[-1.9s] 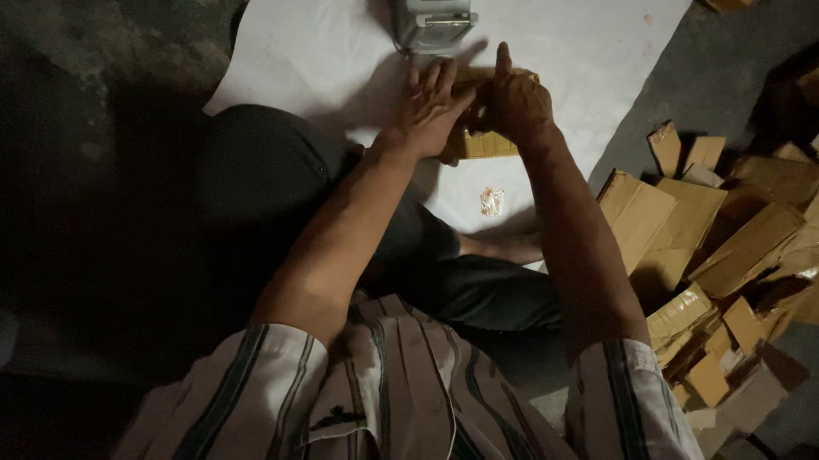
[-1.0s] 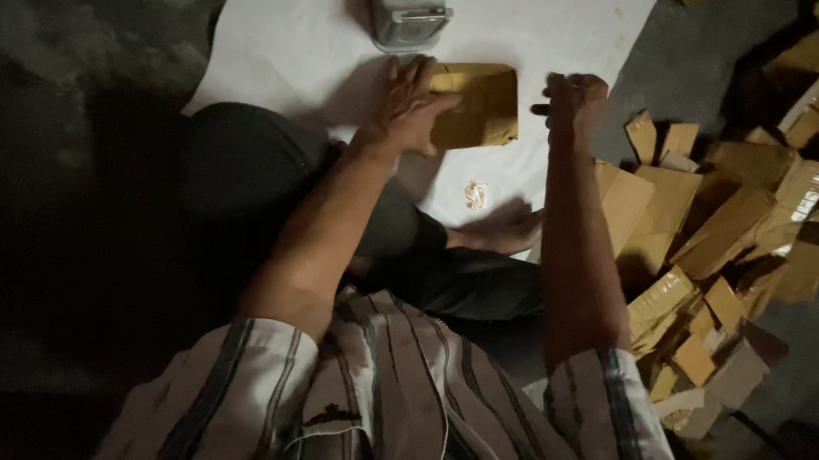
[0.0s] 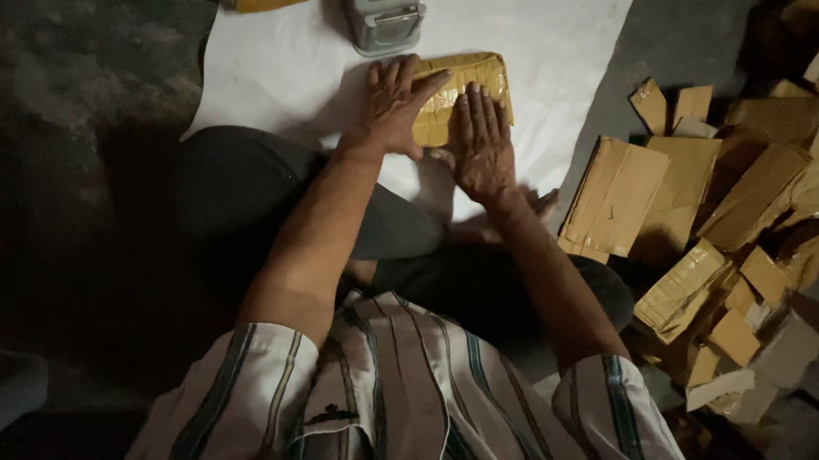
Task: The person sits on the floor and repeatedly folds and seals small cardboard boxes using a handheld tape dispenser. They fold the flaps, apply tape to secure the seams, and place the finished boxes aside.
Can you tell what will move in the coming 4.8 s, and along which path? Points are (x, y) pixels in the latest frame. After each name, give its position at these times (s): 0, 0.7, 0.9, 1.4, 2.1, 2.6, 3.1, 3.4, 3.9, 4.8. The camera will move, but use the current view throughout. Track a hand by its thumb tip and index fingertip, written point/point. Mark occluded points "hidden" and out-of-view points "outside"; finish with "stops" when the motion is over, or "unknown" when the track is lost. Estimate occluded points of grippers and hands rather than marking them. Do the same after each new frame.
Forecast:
small taped cardboard box: (452, 101) (449, 110) (442, 118) (420, 120) (417, 125) (419, 117) (460, 113) (431, 75) (444, 117) (431, 123)
left hand: (417, 163)/(449, 68) (419, 165)/(443, 72) (457, 145)/(445, 60) (446, 98)/(423, 69) (435, 111)/(419, 61) (415, 164)/(435, 57) (438, 100)/(430, 57) (395, 70)/(405, 80) (419, 129)/(402, 127) (412, 101)/(376, 82)
right hand: (426, 148)/(458, 97) (498, 130)/(521, 92) (494, 122)/(508, 111) (477, 112)/(475, 116) (468, 116)/(474, 117) (474, 118)/(483, 115) (518, 111)/(492, 109) (466, 137)/(496, 112) (461, 134)/(471, 131) (475, 153)/(496, 133)

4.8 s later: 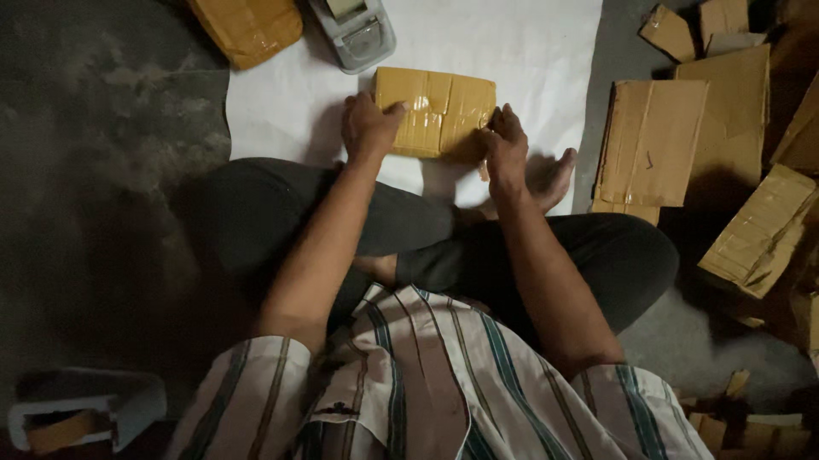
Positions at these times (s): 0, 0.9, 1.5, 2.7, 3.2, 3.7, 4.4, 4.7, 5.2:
small taped cardboard box: (434, 115) (441, 107) (460, 98) (465, 114) (464, 107) (459, 112) (454, 111) (453, 112) (460, 114)
left hand: (406, 102)/(371, 96) (424, 101)/(387, 95) (439, 80)/(393, 86) (426, 87)/(400, 62) (457, 142)/(479, 52) (461, 145)/(477, 61) (460, 139)/(509, 59) (487, 139)/(506, 50) (444, 160)/(434, 65)
right hand: (487, 129)/(506, 100) (482, 106)/(499, 93) (450, 83)/(527, 61) (482, 107)/(535, 93) (491, 120)/(523, 111) (499, 108)/(510, 111) (506, 100)/(529, 81) (512, 80)/(518, 65) (501, 86)/(514, 66)

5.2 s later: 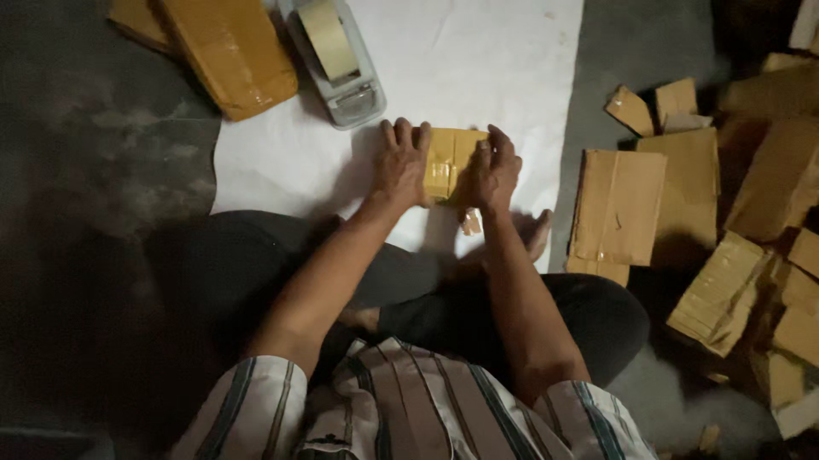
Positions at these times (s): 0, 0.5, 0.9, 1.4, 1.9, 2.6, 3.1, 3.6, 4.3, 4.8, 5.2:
small taped cardboard box: (444, 165) (440, 164) (445, 166) (440, 154) (442, 144) (463, 179) (445, 181) (437, 183) (446, 141) (460, 138) (463, 156)
left hand: (427, 205)/(423, 120) (423, 199)/(428, 119) (422, 175)/(426, 115) (412, 193)/(422, 108) (413, 188)/(422, 100) (447, 206)/(424, 126) (430, 141)/(412, 107) (425, 128)/(398, 87) (410, 117)/(381, 104) (415, 113)/(375, 58) (428, 223)/(421, 100)
right hand: (482, 144)/(493, 128) (436, 147)/(462, 114) (418, 176)/(431, 138) (475, 150)/(501, 128) (476, 144)/(502, 117) (494, 155)/(500, 143) (476, 165)/(492, 141) (469, 156)/(469, 131) (492, 157)/(516, 155) (505, 152)/(533, 135) (510, 141)/(535, 107)

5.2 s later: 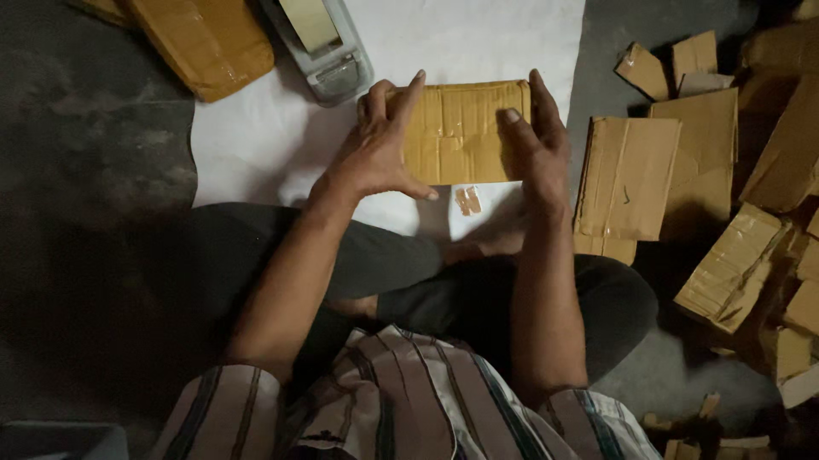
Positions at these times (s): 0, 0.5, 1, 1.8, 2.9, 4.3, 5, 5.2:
small taped cardboard box: (461, 134) (454, 140) (437, 118) (482, 123) outside hidden hidden hidden
left hand: (427, 205)/(415, 75) (432, 203)/(416, 97) (449, 169)/(397, 61) (481, 182)/(443, 73) (448, 155)/(437, 127) (433, 146)/(420, 124) (487, 285)/(469, 278) (492, 282)/(471, 280)
right hand: (511, 116)/(536, 79) (481, 138)/(525, 83) (479, 131)/(505, 107) (485, 152)/(480, 148) (580, 30)/(565, 31) (482, 184)/(468, 176) (527, 227)/(531, 209) (533, 233)/(537, 216)

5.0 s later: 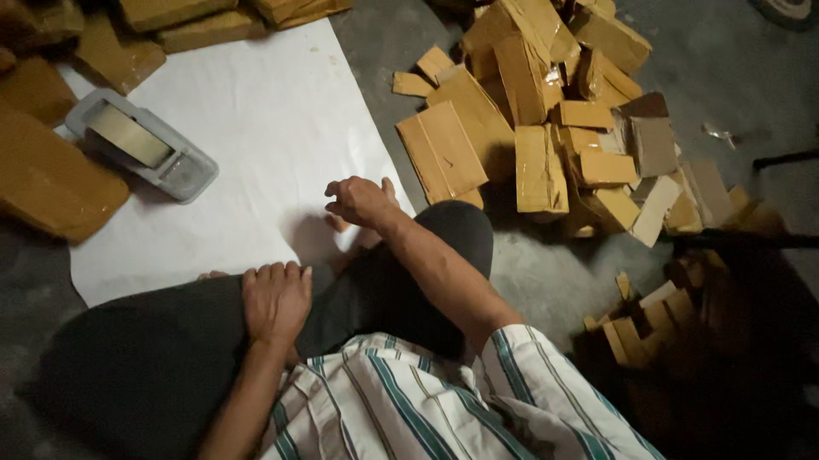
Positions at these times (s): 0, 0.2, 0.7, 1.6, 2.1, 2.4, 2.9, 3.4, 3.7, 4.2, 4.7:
flattened cardboard box with flaps: (440, 152) (440, 152) (440, 152) (422, 148) (348, 167) (314, 188) (308, 188) (327, 159) (310, 139) (239, 156) (212, 164)
left hand: (309, 270)/(293, 274) (314, 266)/(297, 275) (313, 260)/(299, 269) (318, 261)/(309, 273) (318, 264)/(309, 275) (318, 264)/(298, 237) (313, 258)/(303, 267) (311, 259)/(304, 268) (312, 255)/(302, 255) (236, 188)/(117, 190) (215, 193)/(100, 186)
right hand: (329, 210)/(328, 195) (342, 214)/(340, 200) (335, 212)/(335, 197) (436, 124)/(438, 127) (380, 85)/(373, 86) (368, 112)/(354, 103) (352, 217)/(303, 156) (355, 184)/(355, 137) (358, 129)/(362, 128) (339, 153)/(335, 157) (308, 160)/(307, 162)

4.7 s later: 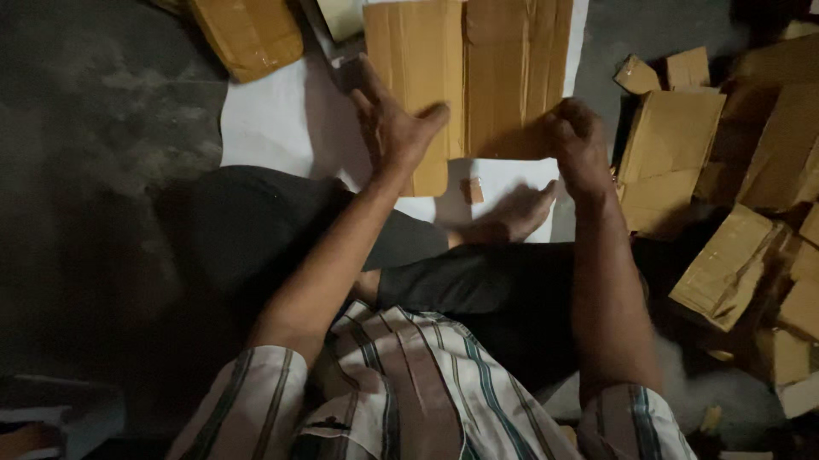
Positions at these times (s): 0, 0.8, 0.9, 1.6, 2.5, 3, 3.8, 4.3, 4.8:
flattened cardboard box with flaps: (465, 83) (477, 80) (473, 85) (486, 86) (494, 103) (516, 88) (523, 101) (461, 123) (465, 122)
left hand: (440, 109)/(354, 58) (434, 85)/(435, 77) (424, 71)/(423, 68) (415, 89)/(400, 47) (444, 134)/(449, 123) (430, 114)/(429, 102) (438, 106)/(448, 76) (430, 104)/(439, 76) (419, 120)/(437, 71)
right hand: (553, 119)/(547, 120) (526, 115)/(523, 105) (536, 116)/(529, 103) (549, 99)/(539, 83) (447, 132)/(525, 61) (562, 87)/(636, 52) (613, 59)/(601, 73) (529, 73)/(556, 51) (493, 94)/(538, 62)

